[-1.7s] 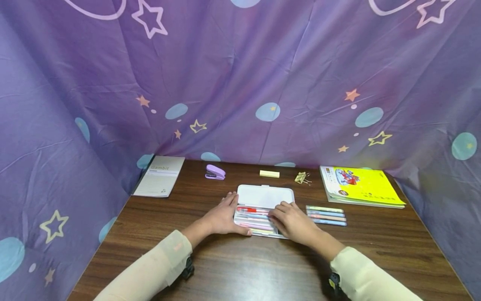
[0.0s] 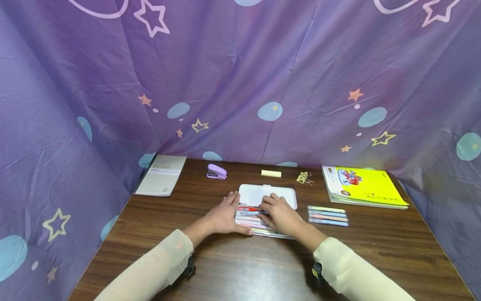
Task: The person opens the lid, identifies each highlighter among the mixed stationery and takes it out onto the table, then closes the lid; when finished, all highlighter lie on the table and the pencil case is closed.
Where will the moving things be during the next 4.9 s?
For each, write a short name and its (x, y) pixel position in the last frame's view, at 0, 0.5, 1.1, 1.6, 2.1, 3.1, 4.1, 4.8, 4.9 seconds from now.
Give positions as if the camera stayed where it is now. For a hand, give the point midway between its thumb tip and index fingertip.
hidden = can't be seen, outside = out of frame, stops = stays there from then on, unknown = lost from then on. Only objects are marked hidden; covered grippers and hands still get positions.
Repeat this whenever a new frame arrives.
pale blue highlighter: (254, 214) (253, 214) (254, 212) (262, 208) (282, 209) (312, 217) (327, 225) stops
right hand: (264, 213) (258, 212) (260, 211) (270, 209) (285, 208) (318, 216) (330, 223) stops

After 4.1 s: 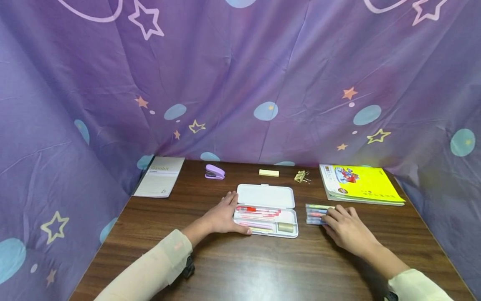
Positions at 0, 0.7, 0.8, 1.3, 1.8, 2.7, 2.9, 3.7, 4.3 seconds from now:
right hand: (327, 221) (328, 220) (328, 221) (326, 219) (302, 215) (276, 219) (275, 218) (271, 217) (262, 217)

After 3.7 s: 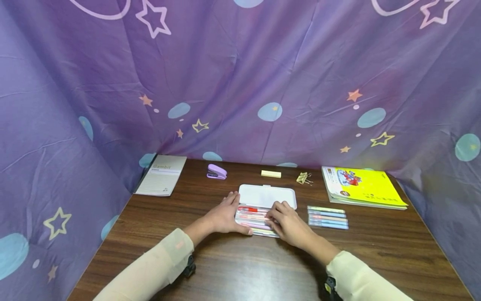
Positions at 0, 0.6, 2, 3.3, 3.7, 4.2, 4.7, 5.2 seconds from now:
peach orange highlighter: (256, 217) (254, 217) (255, 216) (284, 213) (297, 215) (312, 217) (322, 222) (327, 229)
right hand: (272, 219) (264, 217) (263, 213) (289, 212) (301, 214) (315, 217) (327, 223) (330, 225)

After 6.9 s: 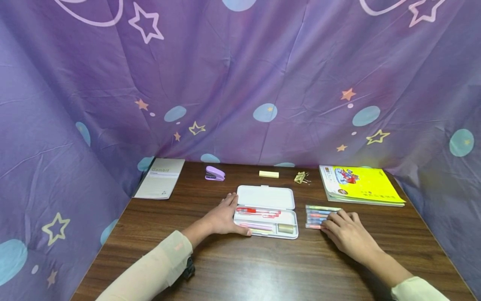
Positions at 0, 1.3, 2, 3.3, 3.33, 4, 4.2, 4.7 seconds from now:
lilac pink highlighter: (255, 226) (255, 226) (255, 226) (253, 223) (253, 223) (265, 219) (273, 219) (299, 221)
right hand: (327, 225) (288, 224) (266, 225) (264, 223) (264, 223) (274, 218) (281, 218) (304, 219)

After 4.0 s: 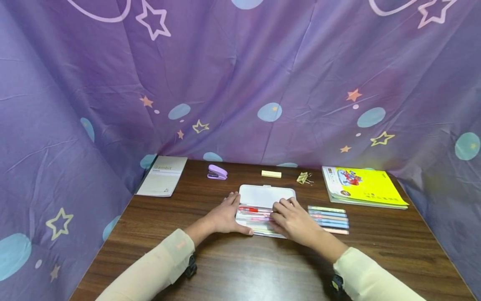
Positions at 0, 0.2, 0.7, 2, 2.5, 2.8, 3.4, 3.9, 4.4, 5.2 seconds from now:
lilac pink highlighter: (268, 219) (276, 219) (303, 221) (328, 234) stops
right hand: (277, 218) (283, 218) (307, 220) (336, 234) (336, 234) (336, 235) (321, 227) (293, 221) (277, 227) (274, 231)

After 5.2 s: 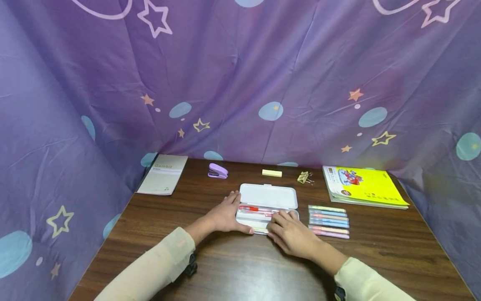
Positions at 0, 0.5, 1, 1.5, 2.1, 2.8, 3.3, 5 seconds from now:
pale yellow highlighter: (259, 230) (259, 230) (256, 228) (256, 224) (256, 222) (274, 217) (298, 220) (326, 238)
right hand: (274, 230) (269, 228) (265, 228) (263, 224) (262, 222) (282, 218) (303, 220) (334, 237)

